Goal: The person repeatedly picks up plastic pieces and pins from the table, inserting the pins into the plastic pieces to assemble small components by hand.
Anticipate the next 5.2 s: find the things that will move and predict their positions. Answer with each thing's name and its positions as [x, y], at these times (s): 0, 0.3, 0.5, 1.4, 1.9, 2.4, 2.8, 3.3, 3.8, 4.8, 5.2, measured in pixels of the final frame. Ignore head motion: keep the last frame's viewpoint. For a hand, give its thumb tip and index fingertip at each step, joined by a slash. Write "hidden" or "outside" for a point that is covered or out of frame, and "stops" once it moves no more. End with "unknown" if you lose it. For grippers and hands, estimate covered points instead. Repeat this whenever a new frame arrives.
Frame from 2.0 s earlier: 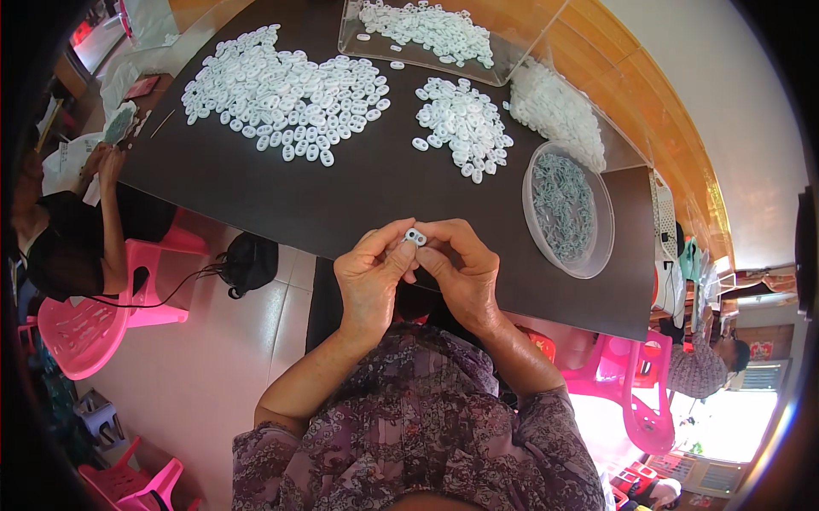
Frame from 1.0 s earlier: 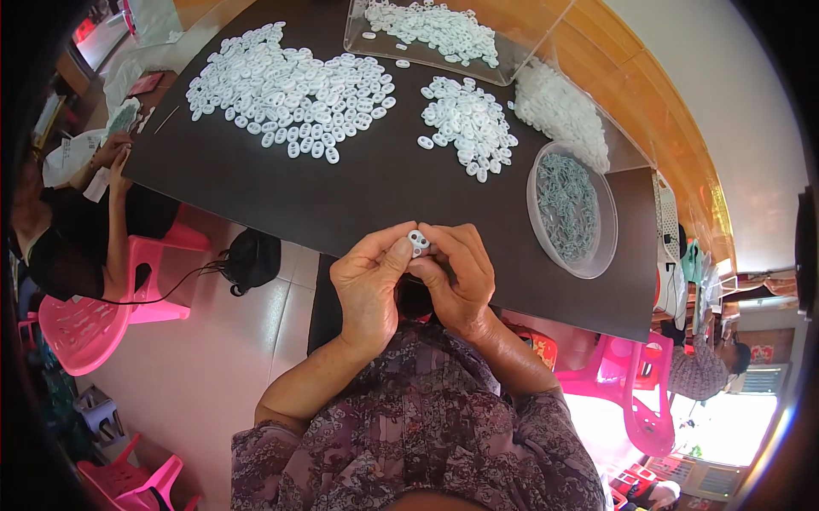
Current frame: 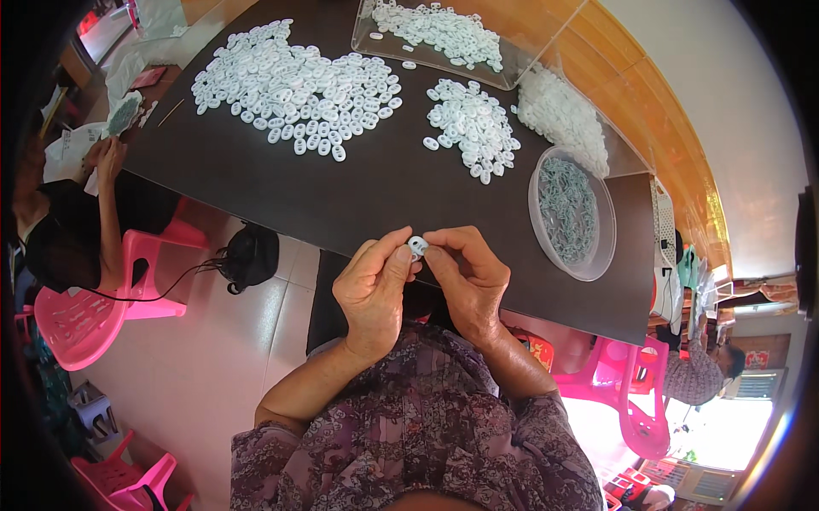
white oval two-hole plastic shell: [417, 244] [418, 243] [416, 243] [412, 247] [414, 247] [416, 248] [420, 250] [421, 261] [444, 260] hidden hidden
small white plastic insert: [415, 257] [414, 255] [412, 253] [413, 256] [414, 258] [416, 259] [418, 261] [421, 271] [442, 267] hidden hidden
left hand: [408, 251]/[410, 230] [408, 249]/[409, 228] [407, 247]/[408, 227] [402, 245]/[406, 229] [406, 249]/[411, 228] [409, 253]/[414, 232] [407, 258]/[412, 237] [410, 267]/[414, 247] [431, 267]/[434, 249] [434, 225]/[436, 214] [432, 206]/[435, 198]
right hand: [432, 251]/[431, 238] [431, 250]/[428, 239] [424, 256]/[428, 241] [415, 260]/[421, 236] [414, 262]/[421, 234] [415, 265]/[421, 241] [413, 267]/[425, 243] [411, 272]/[426, 248] [443, 267]/[451, 245] [617, 147]/[621, 140] [598, 134]/[603, 124]

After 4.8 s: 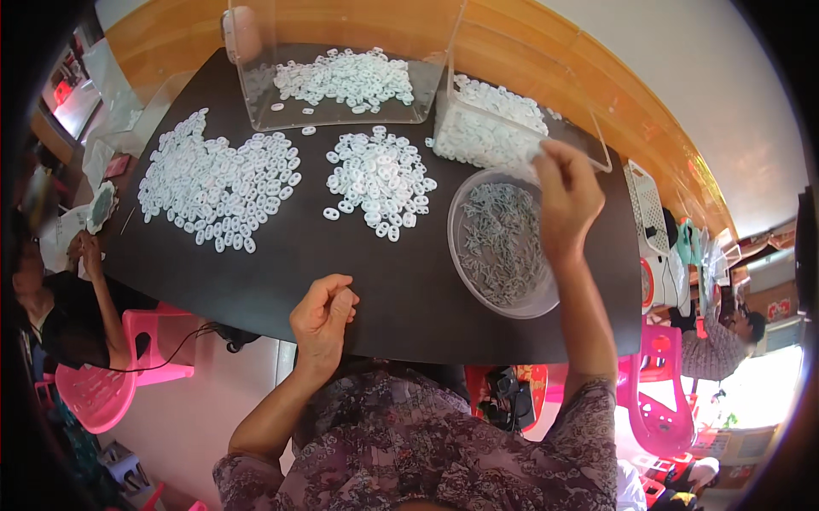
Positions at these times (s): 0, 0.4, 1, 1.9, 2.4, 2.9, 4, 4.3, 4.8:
white oval two-hole plastic shell: [331, 213] [331, 213] [344, 226] [372, 273] stops
left hand: [347, 293]/[349, 281] [344, 274]/[347, 265] [331, 225]/[343, 214] [360, 219]/[365, 217] [348, 223]/[355, 219] [352, 231]/[356, 229] [354, 231]/[359, 219] [360, 230]/[362, 227] [376, 298]/[366, 294]
right hand: [539, 160]/[542, 150] [517, 148]/[519, 136] [481, 219]/[481, 213] [476, 265]/[476, 258] [473, 273]/[475, 267] [477, 277]/[476, 270] [466, 243]/[468, 243] [481, 238]/[482, 236] [468, 241]/[469, 240]

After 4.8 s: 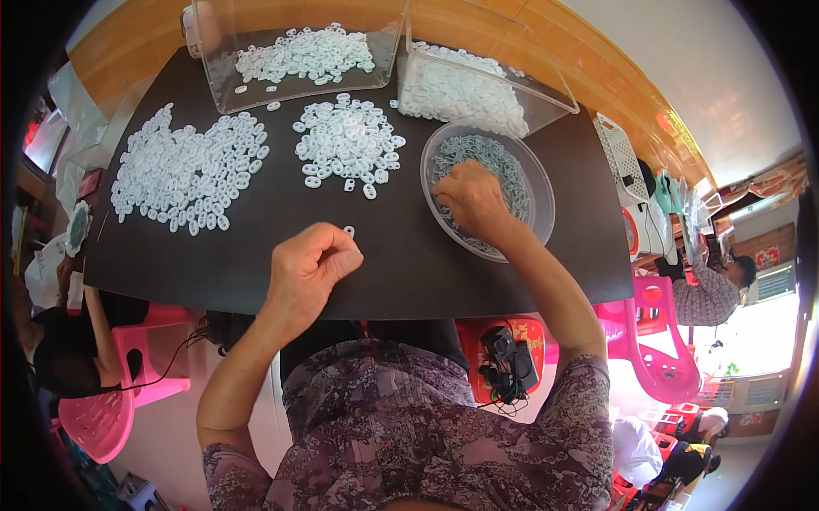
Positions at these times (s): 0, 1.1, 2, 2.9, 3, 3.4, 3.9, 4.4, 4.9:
white oval two-hole plastic shell: [349, 233] [349, 233] [349, 233] [349, 233] [349, 233] [354, 237] [333, 255] [325, 260] [319, 264]
small white plastic insert: hidden [339, 273] [326, 269] [316, 267] [311, 265] [311, 266] [310, 267] stops
small metal pin: hidden [350, 274] hidden [326, 266] [321, 264] [320, 264] [320, 264] [321, 268] hidden
left hand: [356, 256]/[345, 253] [338, 273]/[344, 273] [327, 273]/[332, 267] [315, 271]/[320, 265] [309, 268]/[315, 264] unknown
right hand: [444, 195]/[445, 194] [361, 276]/[358, 262] [341, 265]/[340, 260] [370, 240]/[367, 234] [387, 225]/[377, 213] [367, 230]/[356, 221] [346, 250]/[338, 238] [339, 255]/[333, 246] [335, 261]/[328, 249]

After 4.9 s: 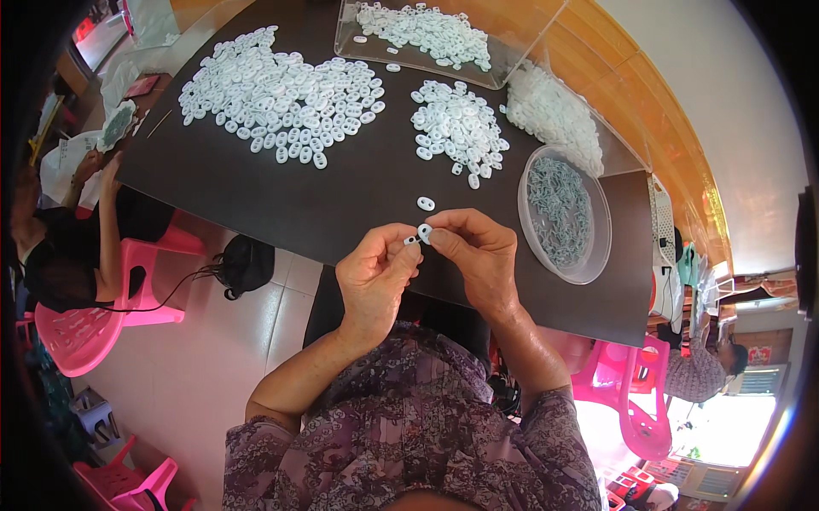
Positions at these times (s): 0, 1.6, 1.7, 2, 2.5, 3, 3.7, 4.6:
white oval two-hole plastic shell: [425, 234] [427, 237] [427, 238] [424, 240] [418, 243] [418, 248] [421, 250] [432, 243]
small white plastic insert: [409, 240] [426, 249] [425, 250] [423, 253] [418, 256] [418, 259] [421, 259] hidden
right hand: [435, 236]/[431, 222] [425, 261]/[432, 232] [425, 263]/[432, 233] [422, 263]/[428, 233] [413, 267]/[423, 234] [414, 261]/[423, 237] [422, 257]/[427, 238] [434, 244]/[439, 233]

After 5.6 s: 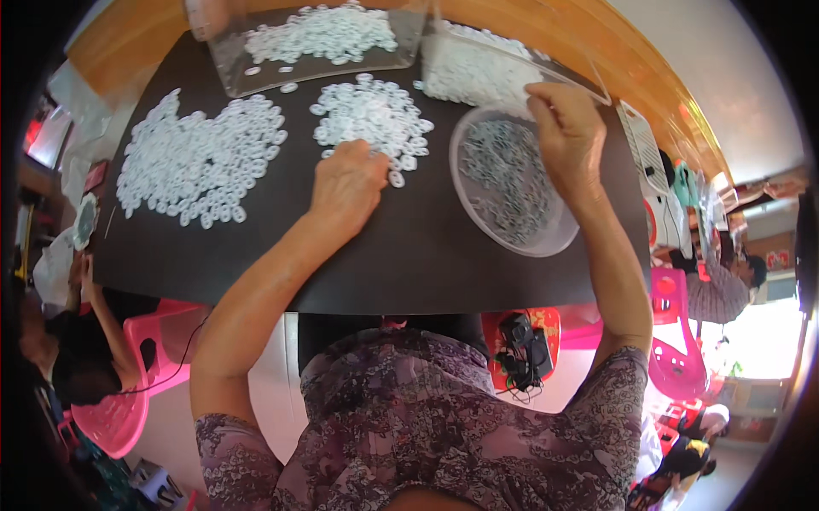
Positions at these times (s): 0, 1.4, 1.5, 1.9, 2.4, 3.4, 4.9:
small white plastic insert: hidden [387, 272] [380, 271] [369, 258] [348, 267] [340, 273] [313, 264]
small metal pin: hidden hidden hidden hidden [368, 263] [359, 268] [333, 253]
left hand: [374, 179]/[373, 175] [387, 273]/[386, 260] [382, 272]/[381, 264] [375, 256]/[376, 254] [357, 262]/[362, 258] [354, 269]/[351, 268] [320, 260]/[326, 249]
right hand: [532, 102]/[532, 92] [469, 181]/[471, 182] [474, 179]/[475, 179] [478, 188]/[475, 182] [378, 264]/[377, 250] [366, 270]/[365, 256] [365, 223]/[357, 208]

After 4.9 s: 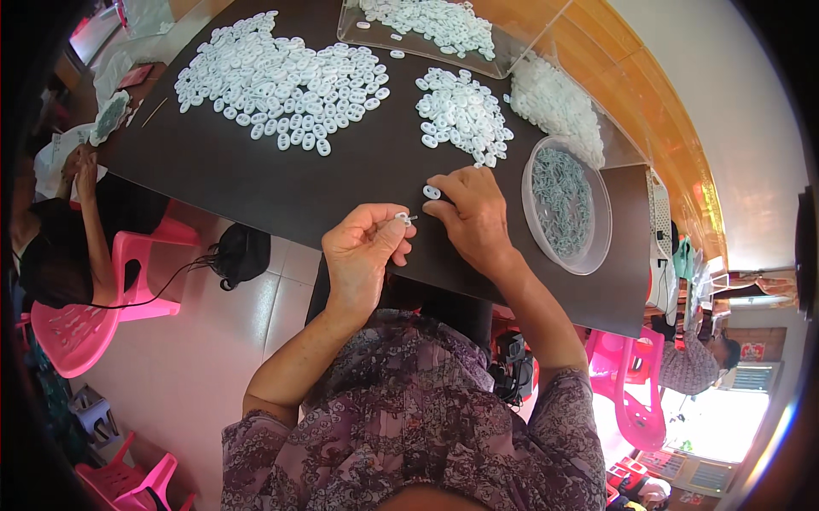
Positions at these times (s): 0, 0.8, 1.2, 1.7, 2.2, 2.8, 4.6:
white oval two-hole plastic shell: [431, 192] [430, 210] [428, 214] [420, 218] [418, 222] [426, 227] [444, 252]
small white plastic insert: [403, 218] [410, 223] [412, 226] [411, 225] [419, 232] [423, 237] [439, 261]
left hand: [400, 220]/[405, 211] [410, 227]/[414, 209] [413, 229]/[416, 216] [414, 230]/[414, 211] [411, 229]/[413, 205] [412, 231]/[417, 211] [431, 258]/[434, 232]
right hand: [438, 201]/[438, 184] [440, 210]/[432, 199] [438, 215]/[430, 204] [429, 218]/[425, 211] [427, 227]/[426, 215] [426, 243]/[431, 218] [429, 264]/[447, 238]

